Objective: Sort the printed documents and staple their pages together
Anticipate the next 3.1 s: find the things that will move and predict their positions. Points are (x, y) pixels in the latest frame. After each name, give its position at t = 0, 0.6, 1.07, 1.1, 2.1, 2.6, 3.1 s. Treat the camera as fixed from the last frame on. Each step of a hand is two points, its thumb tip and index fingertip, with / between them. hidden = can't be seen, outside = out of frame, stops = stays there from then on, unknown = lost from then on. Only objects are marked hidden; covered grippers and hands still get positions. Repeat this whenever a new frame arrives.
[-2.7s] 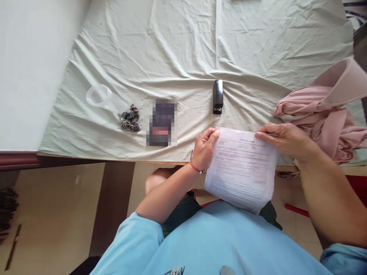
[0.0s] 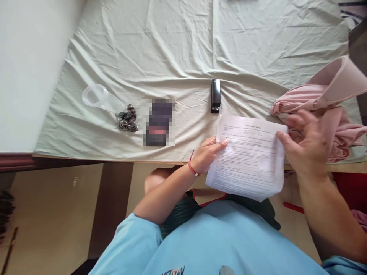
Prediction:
printed white paper sheets: (248, 157) (244, 160) (241, 161) (241, 161) (241, 163) (240, 164) (240, 166)
left hand: (232, 140)/(234, 145) (233, 138)/(237, 142) (232, 135)/(236, 144) (233, 135)/(236, 145) (237, 146)/(228, 151) (233, 136)/(229, 151) (231, 135)/(225, 151)
right hand: (275, 132)/(286, 114) (238, 121)/(231, 119) (233, 124)/(229, 127) (233, 124)/(229, 127) (216, 130)/(217, 127) (218, 121)/(222, 127) (217, 122)/(225, 127)

